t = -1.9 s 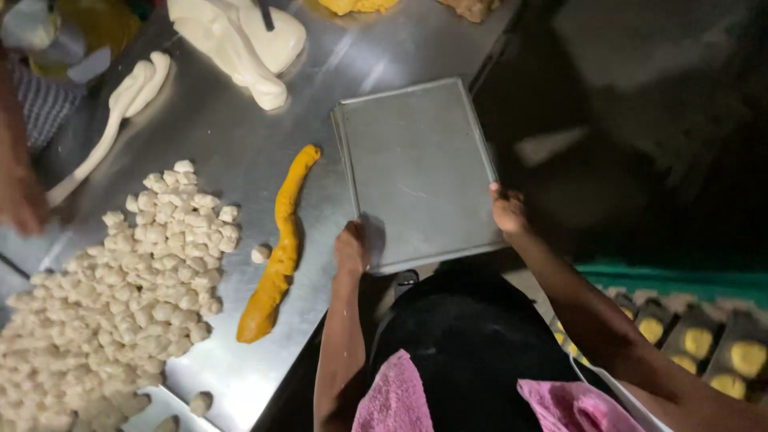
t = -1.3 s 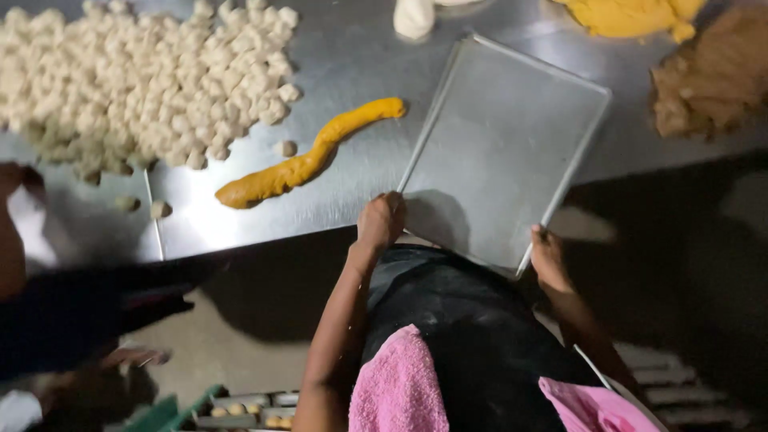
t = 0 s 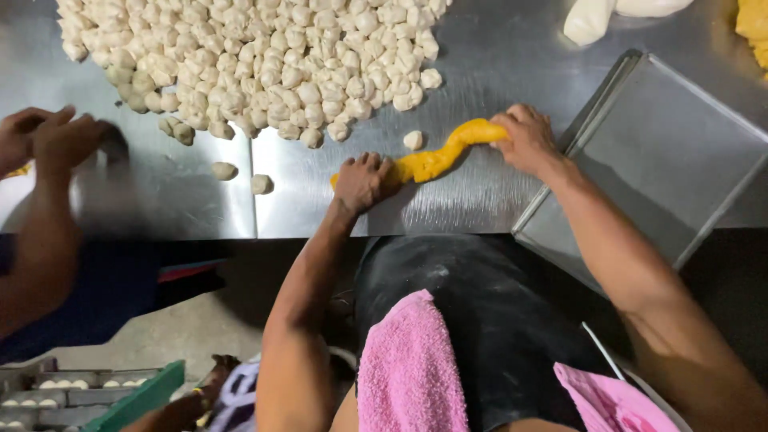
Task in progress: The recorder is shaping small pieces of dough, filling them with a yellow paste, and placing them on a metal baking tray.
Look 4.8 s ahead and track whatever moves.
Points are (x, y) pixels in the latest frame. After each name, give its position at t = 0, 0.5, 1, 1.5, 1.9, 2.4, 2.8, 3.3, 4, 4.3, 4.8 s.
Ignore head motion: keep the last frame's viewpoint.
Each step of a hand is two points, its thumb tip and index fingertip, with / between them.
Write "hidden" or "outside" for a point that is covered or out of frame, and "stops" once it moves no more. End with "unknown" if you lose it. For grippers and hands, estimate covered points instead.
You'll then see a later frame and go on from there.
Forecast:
stack of metal baking trays: (654, 174) (654, 174) (654, 174) (654, 174) (654, 174) (654, 174) (654, 174) (630, 178) (657, 155) stops
rope of yellow paste: (434, 162) (362, 189) (375, 193) (358, 196) (361, 194) (363, 190) (382, 186) (399, 184) (383, 189) (369, 192) (373, 190)
left hand: (386, 183)/(388, 162) (315, 217)/(301, 180) (246, 184)/(236, 178) (278, 184)/(249, 172) (316, 132)/(302, 103) (448, 157)/(424, 119) (530, 158)/(517, 140) (592, 172)/(555, 157) (431, 188)/(440, 157) (436, 116)/(408, 92) (484, 169)/(479, 136)
right hand: (494, 142)/(492, 118) (458, 185)/(443, 159) (425, 129)/(423, 79) (456, 198)/(449, 168) (456, 207)/(456, 174) (445, 125)/(469, 86) (673, 173)/(710, 167) (653, 241)/(642, 265) (474, 210)/(474, 171) (444, 108)/(460, 60) (488, 165)/(493, 128)

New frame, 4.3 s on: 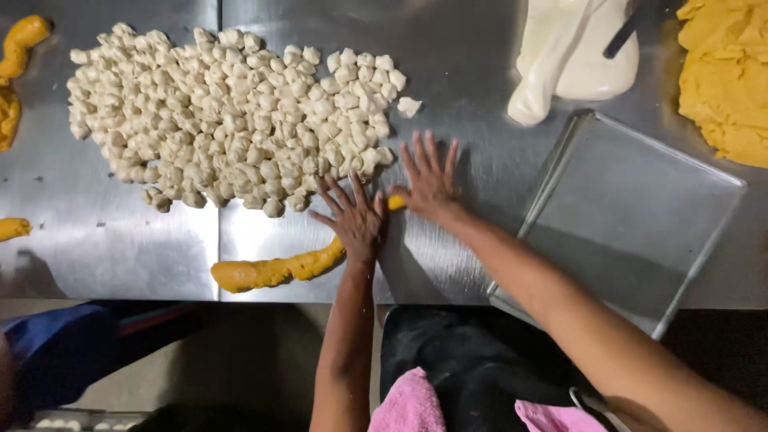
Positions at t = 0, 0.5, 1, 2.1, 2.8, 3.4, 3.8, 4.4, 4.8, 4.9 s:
rope of yellow paste: (318, 260) (325, 258) (333, 256) stops
small dough piece: hidden hidden hidden (180, 201) (307, 292) (424, 251) (451, 243) (455, 229) (453, 219) (452, 219)
bit of yellow paste: hidden hidden hidden hidden (460, 204) (428, 248) (450, 246) (454, 231) hidden hidden
left hand: (378, 192)/(351, 172) (428, 242)/(419, 212) (428, 270)/(414, 235) (193, 190)/(177, 199) (311, 290)/(307, 283) (418, 252)/(428, 240) (449, 242)/(452, 234) (452, 232)/(446, 230) (452, 235)/(457, 225) (446, 235)/(455, 224)
right hand: (388, 185)/(403, 140) (434, 237)/(438, 202) (467, 267)/(461, 235) (419, 204)/(424, 189) (455, 207)/(453, 199) (433, 250)/(432, 239) (458, 244)/(456, 225) (462, 232)/(463, 226) (464, 225)/(464, 225) (461, 225)/(463, 226)

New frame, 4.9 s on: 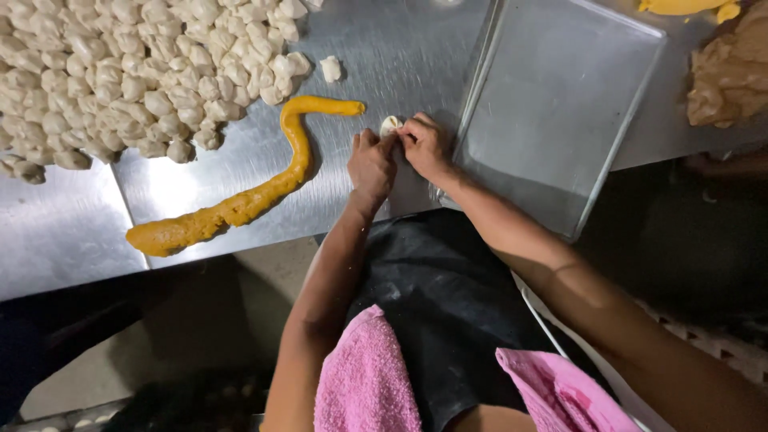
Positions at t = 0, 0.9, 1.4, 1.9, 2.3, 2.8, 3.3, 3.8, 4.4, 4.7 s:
small dough piece: (391, 126) (382, 123) (379, 159) (373, 161) (376, 145) (376, 155) (376, 159) (374, 172) (370, 166) (365, 201)
left hand: (388, 145)/(395, 131) (382, 139)/(383, 132) (391, 200)/(384, 165) (282, 238)/(274, 225) (236, 265)/(232, 253) (339, 228)/(344, 204) (353, 227)/(345, 195) (253, 265)/(245, 251) (251, 277)/(245, 264) (259, 271)/(255, 258)
right hand: (401, 131)/(403, 131) (395, 136)/(392, 132) (347, 109)/(355, 65) (337, 123)/(358, 77) (352, 112)/(376, 122) (345, 105)/(367, 114) (347, 109)/(370, 125) (349, 120)/(367, 132) (350, 131)/(372, 146) (347, 218)/(370, 176)

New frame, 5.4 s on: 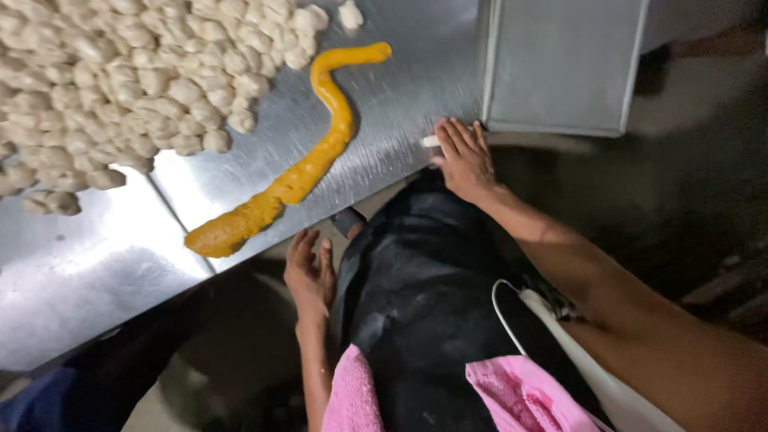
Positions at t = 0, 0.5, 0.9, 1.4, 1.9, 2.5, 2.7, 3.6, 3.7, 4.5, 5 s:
small dough piece: (432, 142) (503, 67) outside stops
small dough piece: hidden hidden hidden hidden (135, 165) (265, 194) (312, 194) (399, 83) (410, 84) (409, 76) (404, 97)
left hand: (327, 240)/(317, 231) (353, 185)/(341, 181) (389, 165)/(368, 164) (291, 183)/(274, 183) (137, 167)/(122, 157) (285, 183)/(262, 187) (312, 193)/(302, 184) (399, 84)/(397, 66) (409, 86)/(408, 74) (422, 98)/(419, 89) (372, 166)/(366, 143)
right hand: (436, 162)/(440, 127) (520, 60)/(496, 50) outside outside (471, 78)/(478, 51) (371, 65)/(368, 40) (373, 55)/(373, 46) (411, 80)/(402, 61) (421, 80)/(418, 72) (422, 83)/(418, 79) (356, 57)/(364, 3)

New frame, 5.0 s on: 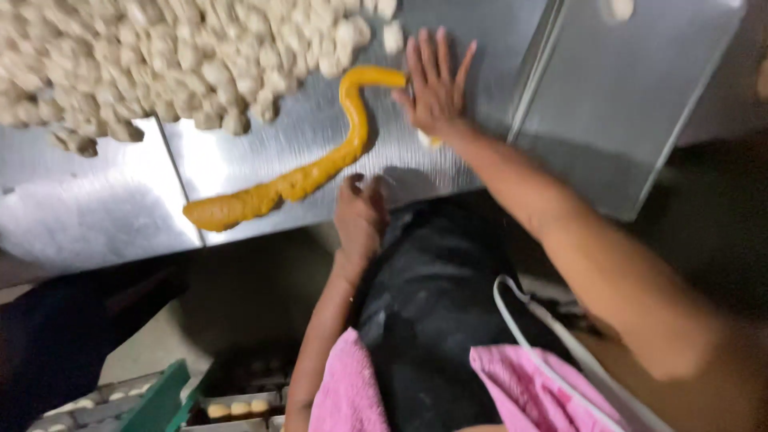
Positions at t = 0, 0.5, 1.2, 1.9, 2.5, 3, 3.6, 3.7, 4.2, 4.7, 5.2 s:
small dough piece: (428, 138) (428, 144) (428, 151) (422, 154) hidden hidden hidden (419, 181) (580, 113) outside (656, 3)
left hand: (378, 200)/(377, 177) (380, 227)/(381, 212) (290, 270)/(287, 262) (274, 268)/(273, 259) (274, 277)/(272, 270) (292, 264)/(290, 257) (283, 268)/(281, 258) (288, 258)/(287, 251) (379, 183)/(374, 177) (435, 172)/(425, 167) (390, 188)/(380, 182)
right hand: (393, 90)/(414, 41) (393, 127)/(412, 116) (401, 99)/(418, 114) (394, 104)/(411, 118) (398, 111)/(414, 122) (392, 188)/(417, 146) (398, 162)/(429, 120) (412, 195)/(436, 158) (593, 114)/(576, 95) (666, 14)/outside (649, 29)/(676, 2)

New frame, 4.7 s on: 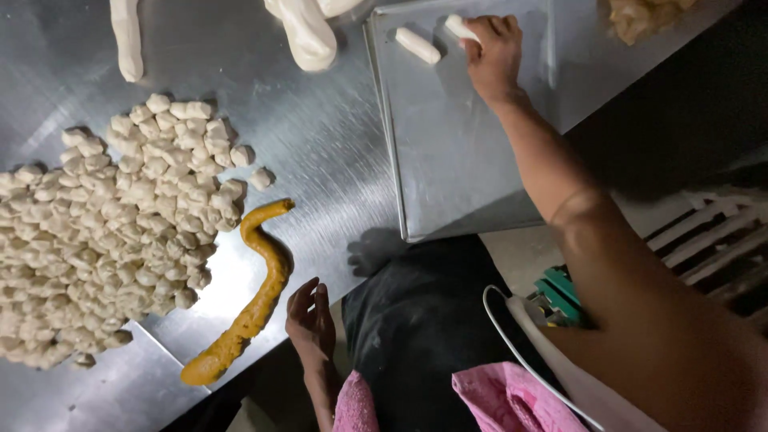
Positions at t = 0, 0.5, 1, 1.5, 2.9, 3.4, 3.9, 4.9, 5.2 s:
small dough piece: hidden hidden (121, 347) (181, 363) (331, 232) (315, 231) (317, 251) (320, 267) (320, 262)
bit of yellow paste: hidden hidden hidden hidden (330, 233) (313, 230) (321, 252) (324, 267) (324, 262)
left hand: (320, 287)/(316, 281) (293, 315)/(287, 309) (130, 337)/(110, 349) (185, 358)/(175, 354) (321, 240)/(322, 229) (327, 246)/(324, 238) (308, 315)/(303, 299) (241, 385)/(240, 376) (227, 398)/(226, 393)
right hand: (467, 42)/(465, 28) (465, 54)/(469, 28) (378, 203)/(373, 189) (267, 229)/(255, 219) (347, 230)/(338, 223) (328, 233)/(321, 231) (264, 230)/(253, 191) (274, 238)/(298, 234) (271, 230)/(294, 224)

